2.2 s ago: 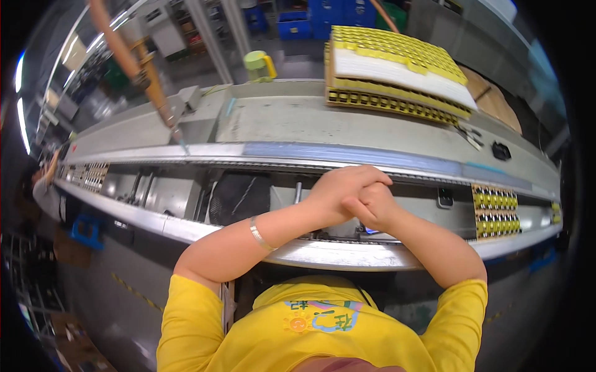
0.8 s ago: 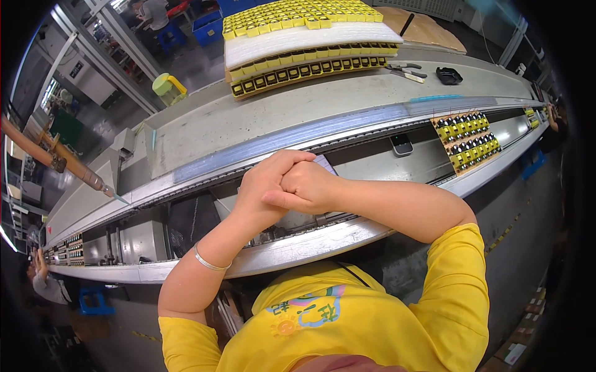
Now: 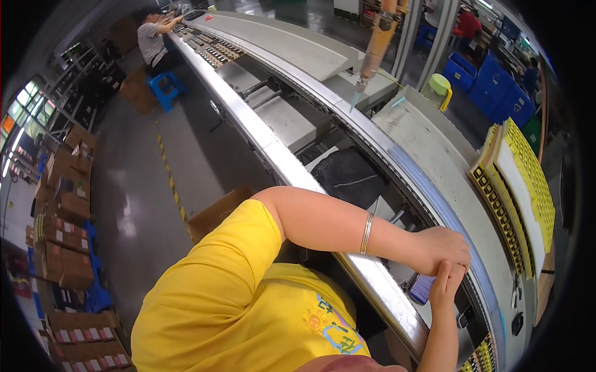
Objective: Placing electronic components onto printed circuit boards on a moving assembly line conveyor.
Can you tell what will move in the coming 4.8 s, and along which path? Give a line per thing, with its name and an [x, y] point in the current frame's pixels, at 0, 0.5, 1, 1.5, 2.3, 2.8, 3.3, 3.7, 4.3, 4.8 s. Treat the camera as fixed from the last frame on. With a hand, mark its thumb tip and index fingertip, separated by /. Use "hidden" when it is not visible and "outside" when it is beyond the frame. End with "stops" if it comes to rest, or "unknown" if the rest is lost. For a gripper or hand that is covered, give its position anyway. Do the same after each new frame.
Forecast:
brown circuit board panel: [220, 53] [220, 53] [220, 53] [220, 53] [219, 54] [224, 55] [257, 81] [318, 141] [354, 178] [354, 178]
amber glue syringe with blue tip: [376, 48] [376, 48] [376, 48] [376, 48] [376, 48] [376, 48] [376, 48] [376, 48] [364, 80] [416, 121]
left hand: [447, 274]/[460, 270] [446, 274]/[460, 270] [444, 275]/[465, 271] [445, 271]/[469, 267] [236, 76]/[217, 64] [232, 73]/[222, 67] [270, 102]/[263, 102] [346, 199]/[343, 190] [412, 44]/[403, 41] [443, 124]/[436, 128]
right hand: [444, 261]/[435, 257] [445, 261]/[436, 262] [432, 258]/[426, 267] [433, 259]/[426, 262] [355, 292]/[364, 261] [358, 286]/[368, 255] [343, 284]/[337, 259] [330, 300]/[316, 283] [328, 296]/[313, 280] [323, 297]/[314, 285]

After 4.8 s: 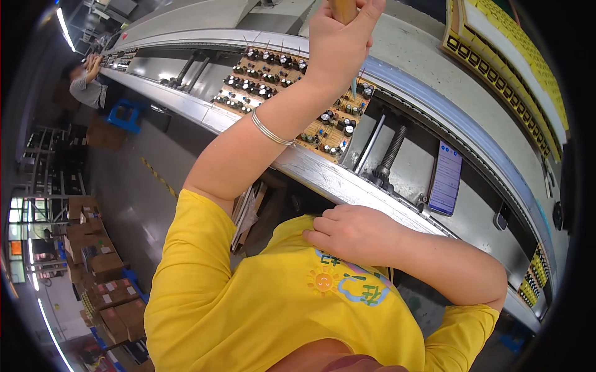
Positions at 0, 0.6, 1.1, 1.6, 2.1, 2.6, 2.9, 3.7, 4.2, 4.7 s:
amber glue syringe with blue tip: [345, 13] [340, 28] [327, 30] [320, 40] [343, 19] [328, 58] [332, 63] [297, 27] [297, 31] [326, 59]
left hand: [375, 0]/[371, 9] [381, 5]/[372, 14] outside/[361, 8] [355, 25]/[344, 37] [374, 1]/[366, 11] outside outside outside/[329, 11] [331, 11]/[325, 22] outside

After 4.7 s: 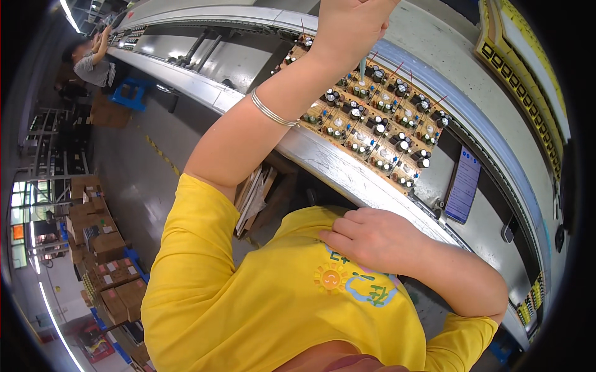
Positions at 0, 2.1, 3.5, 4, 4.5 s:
amber glue syringe with blue tip: [363, 51] outside outside outside outside
right hand: [349, 250]/[335, 237] [342, 246]/[328, 231] [331, 233]/[315, 219] [322, 227]/[309, 213] [513, 90]/[520, 59]

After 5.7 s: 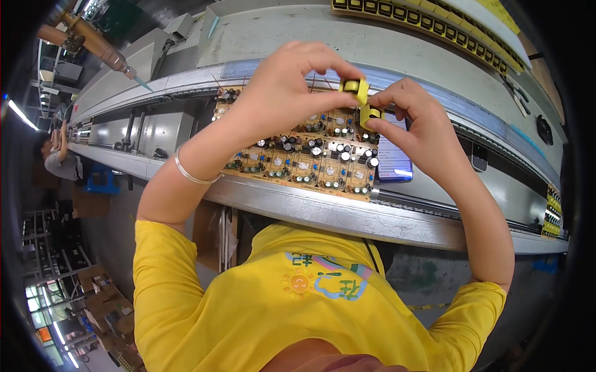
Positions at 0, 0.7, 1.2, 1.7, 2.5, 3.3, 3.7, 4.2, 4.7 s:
small yellow transformer: [371, 116] [362, 122] [369, 124] [366, 125] [395, 126] stops
small yellow transformer: [355, 90] [342, 118] [342, 119] [342, 118] [374, 120] stops
small yellow transformer: hidden hidden hidden hidden hidden [422, 23] [380, 166] [375, 173] [379, 173]
small yellow transformer: hidden hidden hidden hidden hidden hidden [353, 155] [348, 168] [354, 170]
left hand: [351, 106]/[352, 76] [333, 120]/[334, 107] [335, 125]/[336, 114] [338, 123]/[336, 115] [349, 40]/[362, 29] outside [350, 162]/[359, 136] [349, 175]/[349, 164] [354, 177]/[353, 168]
right hand: [376, 125]/[377, 104] [368, 128]/[365, 113] [373, 130]/[373, 119] [373, 128]/[373, 117] [440, 19]/[435, 5] [430, 31]/[431, 16] [386, 179]/[389, 154] [387, 184]/[385, 167] [393, 185]/[391, 173]

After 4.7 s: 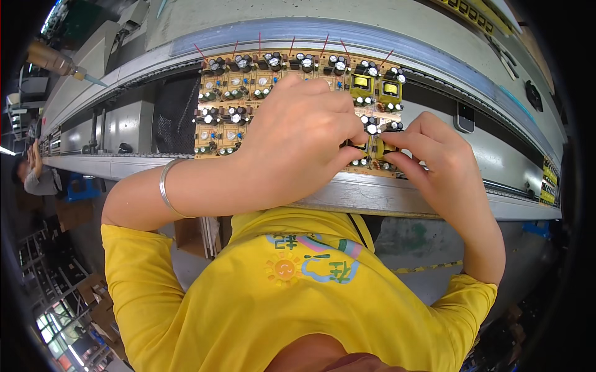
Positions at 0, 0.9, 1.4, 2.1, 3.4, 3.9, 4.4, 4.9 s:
small yellow transformer: [385, 148] [394, 149] [413, 150] stops
small yellow transformer: [357, 146] [370, 151] [397, 146] stops
small yellow transformer: hidden hidden hidden outside [340, 75] [355, 79] [359, 79] [371, 83]
small yellow transformer: hidden hidden hidden hidden [310, 73] [321, 75] [330, 76] [340, 78]
left hand: [353, 153]/[352, 142] [363, 150]/[359, 144] outside unknown

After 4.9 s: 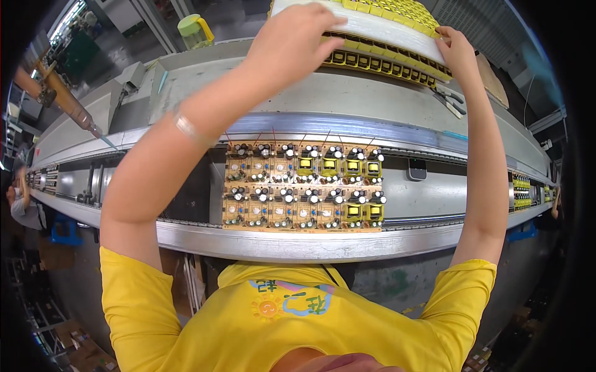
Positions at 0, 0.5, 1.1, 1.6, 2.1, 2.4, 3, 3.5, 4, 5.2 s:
small yellow transformer: [435, 33] [396, 72] [341, 206] [343, 209] stops
small yellow transformer: hidden hidden [317, 204] [320, 209] [323, 211] [327, 213] [327, 212] [323, 211] [323, 211] hidden
small yellow transformer: hidden hidden hidden hidden hidden hidden hidden [429, 33] [402, 30] [312, 161]
left hand: [341, 40]/[341, 24] [344, 2]/outside [318, 213]/[319, 192] [318, 214]/[316, 204] [316, 216]/[316, 209] [319, 214]/[316, 210] [318, 213]/[312, 208] [331, 105]/[331, 98] outside [286, 165]/[284, 155]
right hand: [438, 36]/[442, 29] [400, 87]/[403, 67] [347, 214]/[347, 196] [350, 216]/[345, 202] [353, 215]/[348, 201] [352, 216]/[346, 202] [354, 215]/[347, 202] [422, 35]/[423, 27] [399, 39]/[405, 31] [320, 168]/[319, 158]

